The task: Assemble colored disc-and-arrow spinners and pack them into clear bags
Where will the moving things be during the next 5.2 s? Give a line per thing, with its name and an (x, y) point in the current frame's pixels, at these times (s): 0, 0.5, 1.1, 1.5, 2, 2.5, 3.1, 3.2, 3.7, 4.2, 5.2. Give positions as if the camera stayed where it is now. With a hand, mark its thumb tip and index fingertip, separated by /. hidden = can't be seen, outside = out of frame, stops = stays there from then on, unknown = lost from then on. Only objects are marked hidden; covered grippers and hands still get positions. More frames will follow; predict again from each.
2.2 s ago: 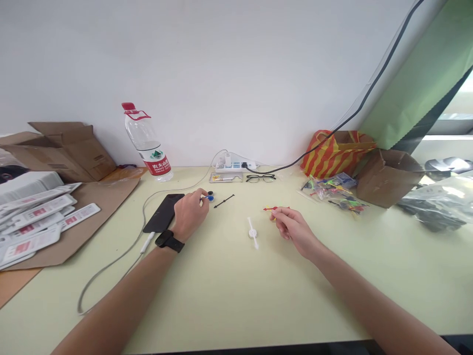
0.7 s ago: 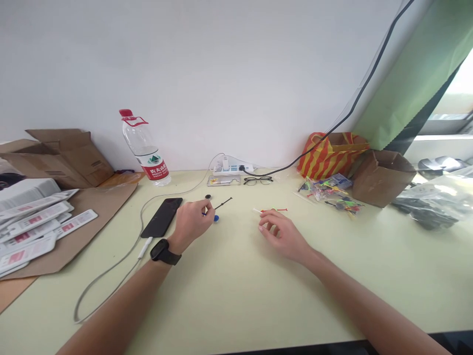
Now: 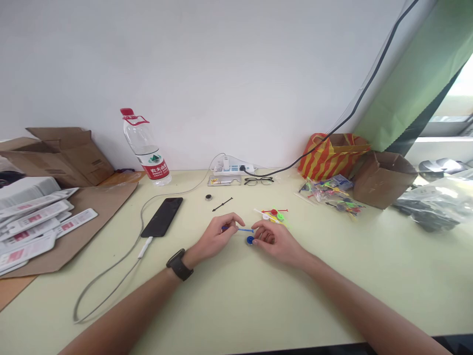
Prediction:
blue spinner disc: (250, 240) (250, 239) (251, 240) (250, 240) (251, 240) (252, 257) (249, 259) (250, 256) (261, 227) stops
blue spinner arrow: (245, 230) (247, 233) (246, 238) (245, 238) (247, 239) (252, 257) (250, 260) (252, 257) (262, 226) stops
black spinner arrow: (222, 204) (222, 204) (222, 204) (222, 204) (222, 204) (222, 204) (225, 206) (226, 207) (225, 210) (215, 202) (199, 204)
left hand: (238, 225)/(243, 228) (250, 237)/(253, 238) (250, 242)/(253, 243) (248, 241)/(250, 245) (248, 243)/(250, 244) (226, 212)/(227, 214) (226, 216)/(230, 208) (226, 215)/(230, 208) (220, 212)/(223, 214) (214, 206)/(217, 204) (204, 206)/(205, 204)
right hand: (252, 242)/(251, 232) (257, 230)/(261, 235) (256, 237)/(259, 236) (257, 237)/(259, 237) (259, 237)/(258, 236) (269, 226)/(270, 242) (252, 274)/(246, 263) (253, 267)/(247, 259) (265, 232)/(259, 230) (265, 233)/(259, 235) (265, 235)/(261, 238)

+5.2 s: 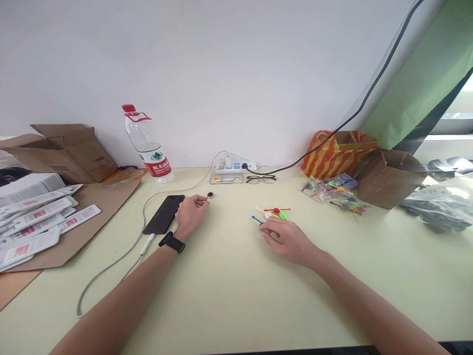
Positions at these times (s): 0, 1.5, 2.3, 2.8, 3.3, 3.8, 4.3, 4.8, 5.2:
blue spinner disc: (264, 227) (262, 214) stops
blue spinner arrow: (263, 224) (262, 213) stops
black spinner disc: (210, 194) (254, 238) (254, 239) stops
black spinner arrow: (201, 202) (241, 235) (249, 235) (248, 237) (249, 237) (248, 238) (249, 238) stops
left hand: (206, 203)/(207, 201) (236, 238)/(240, 241) (253, 240)/(260, 233) (253, 241)/(256, 242) (252, 242)/(254, 242) (253, 244)/(255, 244) (253, 246)/(253, 241) (251, 236)/(253, 229) (252, 238)/(253, 226)
right hand: (268, 234)/(263, 237) (260, 246)/(252, 232) (262, 231)/(258, 226) (264, 237)/(258, 226) (263, 239)/(257, 228) (261, 238)/(256, 229) (262, 240)/(256, 231) stops

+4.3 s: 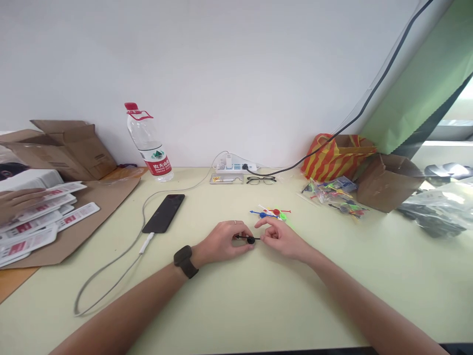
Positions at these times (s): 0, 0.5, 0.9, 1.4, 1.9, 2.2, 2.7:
left hand: (253, 246)/(253, 242) (251, 236)/(253, 230) (252, 238)/(253, 226) (245, 218)/(244, 216) (236, 210)/(236, 212) (237, 212)/(235, 214) (234, 205)/(234, 205)
right hand: (262, 240)/(257, 231) (263, 241)/(257, 233) (263, 240)/(257, 233) (264, 230)/(263, 227) (278, 217)/(267, 226) (282, 205)/(282, 212) (307, 204)/(299, 194)

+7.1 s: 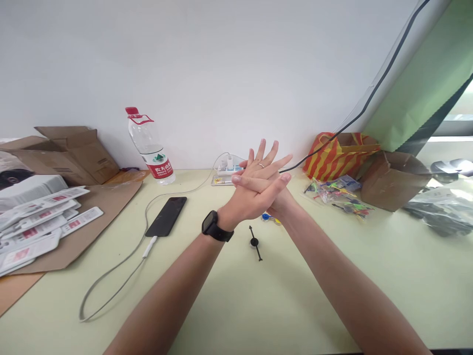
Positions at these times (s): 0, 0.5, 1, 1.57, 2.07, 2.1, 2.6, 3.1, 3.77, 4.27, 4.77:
clear plastic bag: hidden hidden hidden hidden hidden hidden (291, 186) (289, 186) (288, 188) (286, 191) (280, 191)

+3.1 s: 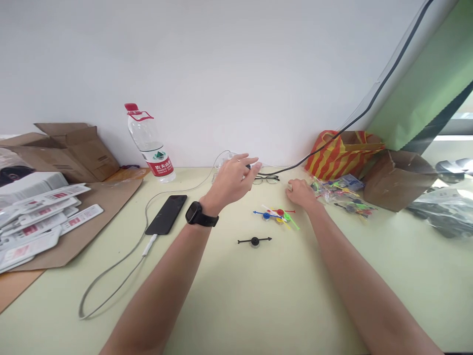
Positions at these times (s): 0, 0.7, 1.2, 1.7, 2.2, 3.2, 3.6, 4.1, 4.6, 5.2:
clear plastic bag: (290, 184) (289, 187) (288, 190) (282, 190) (279, 189) (261, 186) (256, 182) (254, 182) (253, 182) (250, 174)
left hand: (260, 168)/(249, 193) (240, 159)/(256, 146) (249, 161)/(260, 158) (263, 170)/(281, 191) (257, 185)/(256, 194) (244, 199)/(241, 205) (241, 194)/(239, 200) (240, 195)/(237, 200) (236, 196)/(234, 201) (237, 189)/(236, 195)

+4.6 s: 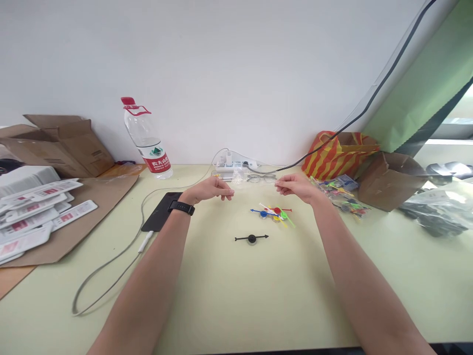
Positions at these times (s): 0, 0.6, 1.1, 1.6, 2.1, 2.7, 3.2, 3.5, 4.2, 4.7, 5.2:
white spinner: (271, 211) (271, 211) (271, 211) (271, 211) (271, 211) (271, 211) (271, 211) (271, 211) (271, 211) (272, 204) (287, 169)
black spinner disc: (252, 239) (252, 239) (252, 239) (252, 239) (252, 239) (254, 209) (257, 179) (269, 169) (237, 204) stops
black spinner arrow: (252, 239) (252, 239) (252, 239) (252, 239) (252, 239) (240, 243) (257, 179) (269, 169) (237, 204) stops
red spinner: (277, 210) (277, 210) (277, 210) (277, 210) (277, 210) (277, 210) (277, 210) (277, 210) (277, 210) (278, 208) (286, 175)
clear plastic bag: (251, 180) (249, 172) (248, 172) (251, 173) (250, 198) (228, 175) (239, 186) (246, 193) (243, 199) (237, 199) (239, 200)
left hand: (234, 194)/(232, 199) (235, 187)/(234, 193) (233, 182)/(232, 189) (242, 173)/(245, 172) (255, 190)/(270, 195) (229, 171)/(241, 169) unknown
right hand: (273, 184)/(278, 188) (274, 174)/(270, 184) (270, 182)/(270, 181) (270, 176)/(271, 180) (257, 186)/(253, 185) (245, 252)/(233, 244) (268, 172)/(265, 167) (277, 163)/(278, 161) (276, 190)/(275, 191) (266, 203)/(262, 199) (291, 160)/(292, 157)

